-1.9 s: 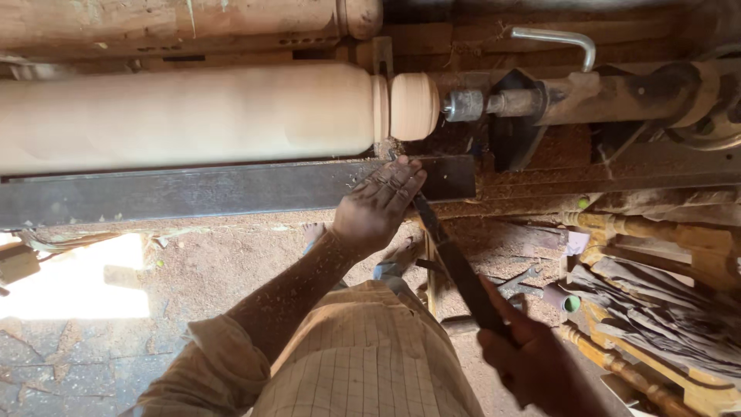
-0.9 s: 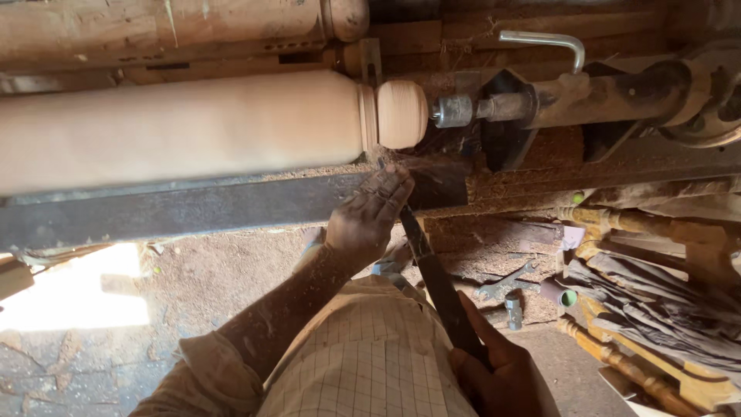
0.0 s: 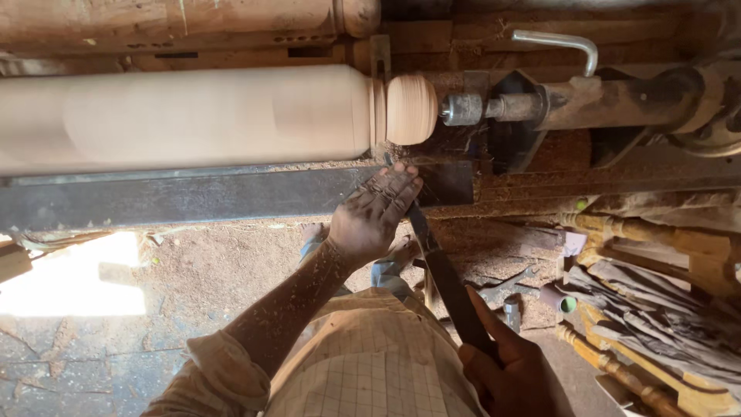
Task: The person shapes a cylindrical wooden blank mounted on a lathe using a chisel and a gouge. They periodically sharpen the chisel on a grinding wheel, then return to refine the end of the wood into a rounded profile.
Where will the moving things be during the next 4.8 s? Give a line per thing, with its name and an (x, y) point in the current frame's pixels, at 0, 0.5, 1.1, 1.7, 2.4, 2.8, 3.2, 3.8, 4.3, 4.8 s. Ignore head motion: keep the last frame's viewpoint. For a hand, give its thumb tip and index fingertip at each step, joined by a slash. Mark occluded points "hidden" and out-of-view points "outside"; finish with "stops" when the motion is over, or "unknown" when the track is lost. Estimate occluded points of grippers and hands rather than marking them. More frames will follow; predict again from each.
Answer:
long dark narrow turning chisel: (441, 269) (448, 267) (430, 268) (444, 266) (438, 267) (440, 260) (442, 265) (414, 275) (432, 276) (436, 266)
left hand: (404, 206)/(417, 180) (398, 200)/(417, 180) (392, 200)/(417, 180) (397, 198)/(418, 178) (392, 200)/(415, 173) (391, 197)/(413, 174) (393, 194)/(413, 176) (389, 199)/(412, 179) (402, 205)/(430, 185) (395, 209)/(432, 177)
right hand: (461, 347)/(468, 296) (472, 348)/(478, 292) (448, 350)/(458, 296) (470, 350)/(478, 292) (458, 348)/(468, 296) (462, 343)/(472, 296) (459, 343)/(470, 296) (416, 357)/(436, 301) (435, 359)/(452, 304) (443, 350)/(459, 297)

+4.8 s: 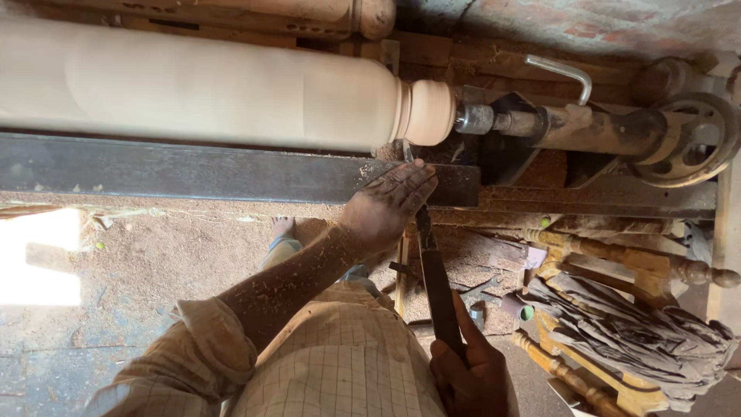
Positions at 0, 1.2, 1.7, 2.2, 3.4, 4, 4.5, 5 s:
long dark narrow turning chisel: (432, 264) (439, 260) (443, 256) (429, 259) (460, 251) (481, 256) (491, 245) (475, 244)
left hand: (394, 207)/(434, 180) (388, 206)/(431, 173) (397, 192)/(422, 172) (384, 188)/(427, 173) (410, 187)/(424, 165) (418, 168)/(444, 157) (430, 190)/(457, 173) (417, 181)/(444, 164)
right hand: (436, 343)/(450, 295) (446, 340)/(461, 289) (463, 334)/(467, 278) (441, 337)/(449, 284) (482, 312)/(481, 258) (491, 324)/(510, 275) (511, 305)/(524, 260) (493, 309)/(509, 267)

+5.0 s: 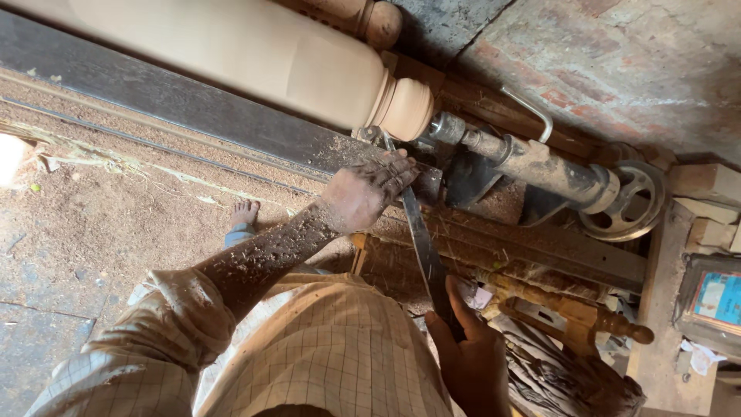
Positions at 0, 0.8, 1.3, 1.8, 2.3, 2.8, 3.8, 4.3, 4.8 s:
long dark narrow turning chisel: (426, 250) (387, 243) (388, 256) (399, 255) (448, 307) (414, 206) (388, 210) stops
wide flat chisel with blue-banded handle: hidden hidden hidden (447, 193) (447, 193) (447, 193) (417, 233) (440, 248) (431, 178)
left hand: (386, 182)/(413, 170) (366, 190)/(408, 173) (366, 181)/(410, 167) (367, 175)/(413, 163) (326, 236)/(342, 205) (154, 316)/(137, 302) (237, 242)/(237, 221) (297, 249)/(305, 232) (376, 203)/(401, 191)
right hand: (429, 311)/(453, 277) (385, 320)/(418, 282) (382, 311)/(416, 279) (380, 317)/(412, 278) (414, 375)/(446, 348) (379, 218)/(399, 205) (387, 254)/(392, 251) (390, 299)/(416, 283) (367, 279)/(398, 238)

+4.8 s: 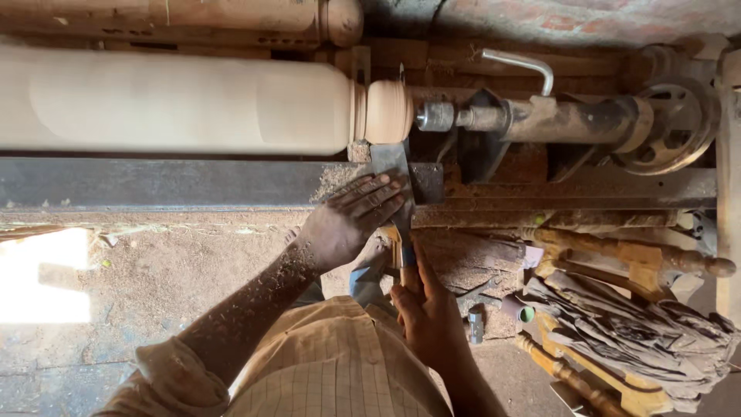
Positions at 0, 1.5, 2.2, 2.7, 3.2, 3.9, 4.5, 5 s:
wide flat chisel with blue-banded handle: (403, 226) (467, 221) (364, 219) (325, 227) (300, 223) (257, 226) (242, 238) (338, 245)
left hand: (387, 211)/(407, 193) (411, 200)/(428, 186) (375, 217)/(401, 198) (366, 213)/(390, 192) (356, 213)/(387, 189) (359, 209)/(381, 185) (352, 218)/(373, 190) (382, 213)/(407, 194)
right hand: (397, 291)/(418, 240) (450, 278)/(453, 223) (386, 294)/(412, 241) (359, 287)/(393, 238) (338, 282)/(380, 236) (308, 269)/(359, 229) (296, 265)/(351, 223) (381, 286)/(409, 237)

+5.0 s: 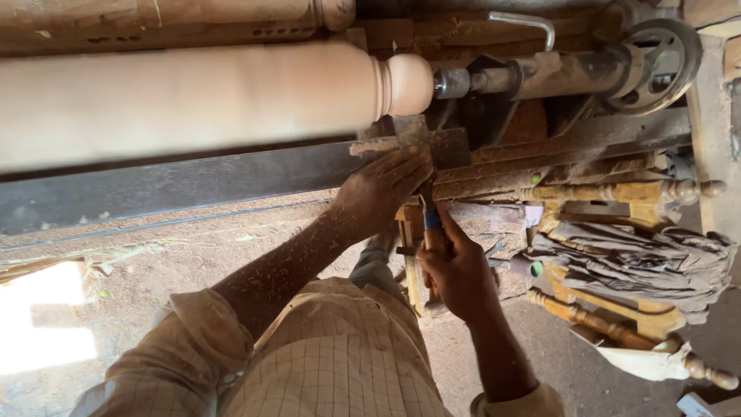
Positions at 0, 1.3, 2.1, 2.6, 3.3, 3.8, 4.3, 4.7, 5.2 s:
wide flat chisel with blue-banded handle: (426, 199) (478, 159) (430, 198) (445, 193) (459, 184) (470, 170) (481, 150) (469, 171) (443, 198)
left hand: (407, 187)/(431, 164) (429, 171)/(447, 151) (395, 185)/(421, 174) (418, 180)/(428, 161) (422, 183)/(426, 163) (442, 180)/(445, 153) (482, 168)/(463, 129) (468, 185)/(449, 149) (415, 200)/(429, 165)
right hand: (421, 254)/(439, 204) (517, 191)/(497, 151) (436, 250)/(449, 193) (453, 248)/(455, 193) (490, 228)/(476, 177) (508, 209)/(484, 163) (516, 186)/(483, 148) (497, 219)/(477, 170) (454, 249)/(460, 193)

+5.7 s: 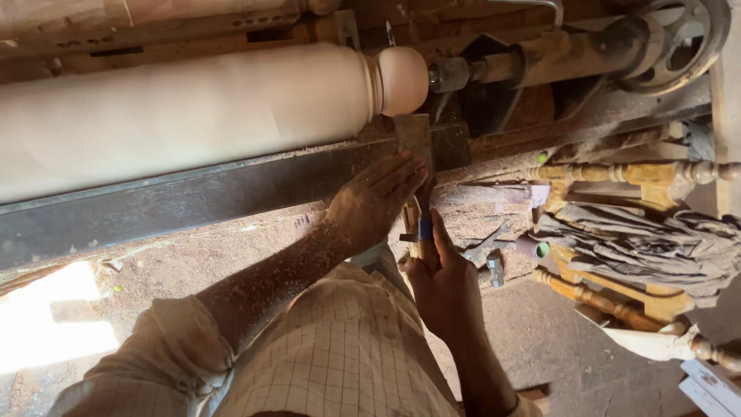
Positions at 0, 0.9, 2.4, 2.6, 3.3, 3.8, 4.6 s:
wide flat chisel with blue-banded handle: (424, 204) (393, 207) (373, 202) (381, 202) (411, 204) (428, 200) (463, 182)
left hand: (401, 190)/(422, 169) (389, 203)/(400, 175) (362, 213)/(388, 186) (373, 210)/(394, 187) (391, 192)/(415, 178) (414, 182)/(429, 172) (435, 171)/(454, 156)
right hand: (410, 260)/(439, 211) (369, 261)/(404, 219) (334, 255)/(378, 201) (348, 260)/(385, 204) (405, 266)/(415, 201) (436, 264)/(438, 198) (493, 237)/(470, 177)

